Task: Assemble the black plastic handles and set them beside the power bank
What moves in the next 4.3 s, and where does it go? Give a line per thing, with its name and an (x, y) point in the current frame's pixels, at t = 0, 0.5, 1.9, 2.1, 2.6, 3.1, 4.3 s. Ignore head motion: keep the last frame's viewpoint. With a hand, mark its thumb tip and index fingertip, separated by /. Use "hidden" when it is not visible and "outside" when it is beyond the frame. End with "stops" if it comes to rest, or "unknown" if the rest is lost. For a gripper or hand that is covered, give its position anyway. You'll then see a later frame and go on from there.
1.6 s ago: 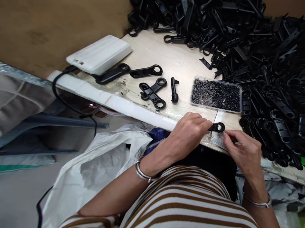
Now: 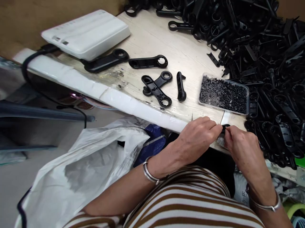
black plastic ring-ended handle: (224, 128) (223, 129) (232, 129) (234, 137) (243, 137) stops
black plastic ring-ended handle: (181, 86) (181, 86) (181, 86) (181, 86) hidden hidden (216, 125)
left hand: (217, 132)/(215, 135) (215, 132)/(215, 134) (224, 141)/(222, 137) (190, 106)/(197, 104) (185, 84)/(194, 91) (240, 125)/(238, 127) (212, 129)/(211, 125)
right hand: (229, 133)/(226, 138) (229, 132)/(224, 132) (234, 128)/(234, 116) (238, 129)/(237, 117) (249, 131)/(240, 121) (250, 132)/(241, 123) (235, 105)/(232, 104)

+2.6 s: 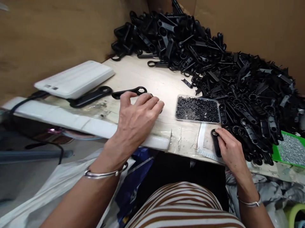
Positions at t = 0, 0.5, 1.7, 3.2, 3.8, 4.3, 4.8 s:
small black pin with spring: hidden hidden hidden (206, 115) (210, 117) (206, 115) (195, 107)
left hand: (155, 108)/(166, 111) (204, 133)/(207, 135) (189, 141)/(189, 137) (191, 111)/(190, 119) (189, 109)/(192, 115) (192, 108)/(194, 108) (193, 107)/(196, 104)
right hand: (221, 136)/(214, 129) (223, 137)/(216, 131) (208, 116)/(207, 116) (205, 114)/(206, 114) (210, 117)/(210, 117) (205, 117)/(206, 115) (194, 108)/(196, 107)

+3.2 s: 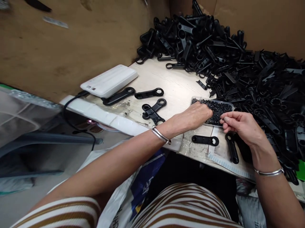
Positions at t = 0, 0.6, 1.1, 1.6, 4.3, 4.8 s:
small black pin with spring: (221, 119) (226, 122) (222, 120) (210, 110) hidden (229, 146)
left hand: (205, 114)/(203, 121) (203, 112)/(206, 118) (206, 111)/(209, 111) (208, 110)/(212, 107) unknown
right hand: (221, 119)/(221, 118) (227, 122)/(226, 122) (221, 122)/(221, 120) (209, 112)/(211, 111) unknown

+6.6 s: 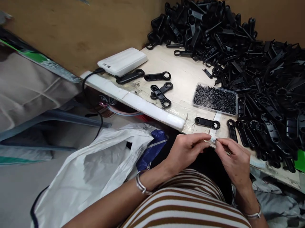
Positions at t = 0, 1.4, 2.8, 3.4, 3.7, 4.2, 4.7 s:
black plastic ring-ended handle: (207, 123) (216, 126) (216, 128) (213, 128) (214, 128) (218, 128) (218, 128)
small black pin with spring: (214, 141) (219, 129) (220, 130) (218, 129) (219, 129) hidden hidden
left hand: (208, 143)/(211, 139) (210, 124)/(211, 126) (210, 126)/(213, 129) (207, 130)/(211, 129) (207, 129)/(211, 129) (210, 126)/(212, 130) (210, 126)/(214, 129)
right hand: (220, 142)/(215, 143) (222, 131)/(219, 133) (221, 132)/(219, 133) (220, 131)/(217, 132) (221, 131)/(219, 133) (219, 133)/(217, 136) (218, 133)/(216, 137)

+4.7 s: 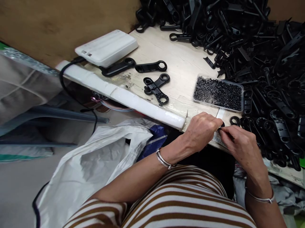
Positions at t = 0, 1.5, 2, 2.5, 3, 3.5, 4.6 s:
black plastic ring-ended handle: (221, 126) (216, 126) (216, 125) (216, 122) (214, 126) (219, 126) (276, 130)
left hand: (213, 124)/(217, 127) (209, 131)/(214, 129) (209, 131)/(214, 130) (207, 128)/(212, 131) (213, 129)/(216, 124) (215, 132)/(221, 129) (233, 143)/(234, 142)
right hand: (222, 132)/(220, 136) (219, 129)/(216, 133) (219, 128)/(218, 134) (223, 130)/(217, 132) (227, 128)/(230, 121) (219, 127)/(223, 117) (283, 128)/(292, 114)

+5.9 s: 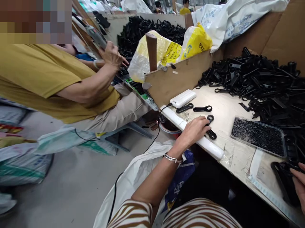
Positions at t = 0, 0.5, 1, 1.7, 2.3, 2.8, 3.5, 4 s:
black plastic ring-ended handle: (281, 179) (281, 179) (281, 179) (281, 179) (281, 179) (281, 179) (282, 173) (279, 158)
black plastic ring-ended handle: hidden hidden hidden (299, 181) (299, 181) (299, 181) (295, 176) (290, 160)
black plastic ring-ended handle: (185, 108) (189, 107) (193, 106) (211, 125) (211, 127) (208, 126) stops
black plastic ring-ended handle: (203, 109) (203, 109) (203, 109) (216, 126) (215, 127) (212, 126) stops
clear tray of small pins and springs: (258, 136) (258, 136) (258, 136) (258, 136) (257, 134) (247, 129) stops
left hand: (210, 127)/(210, 127) (191, 109)/(194, 110) (193, 104)/(195, 103) (218, 128)/(214, 129) (216, 129)/(213, 130) (214, 130)/(213, 128) (212, 132)/(215, 126) (213, 132)/(216, 126)

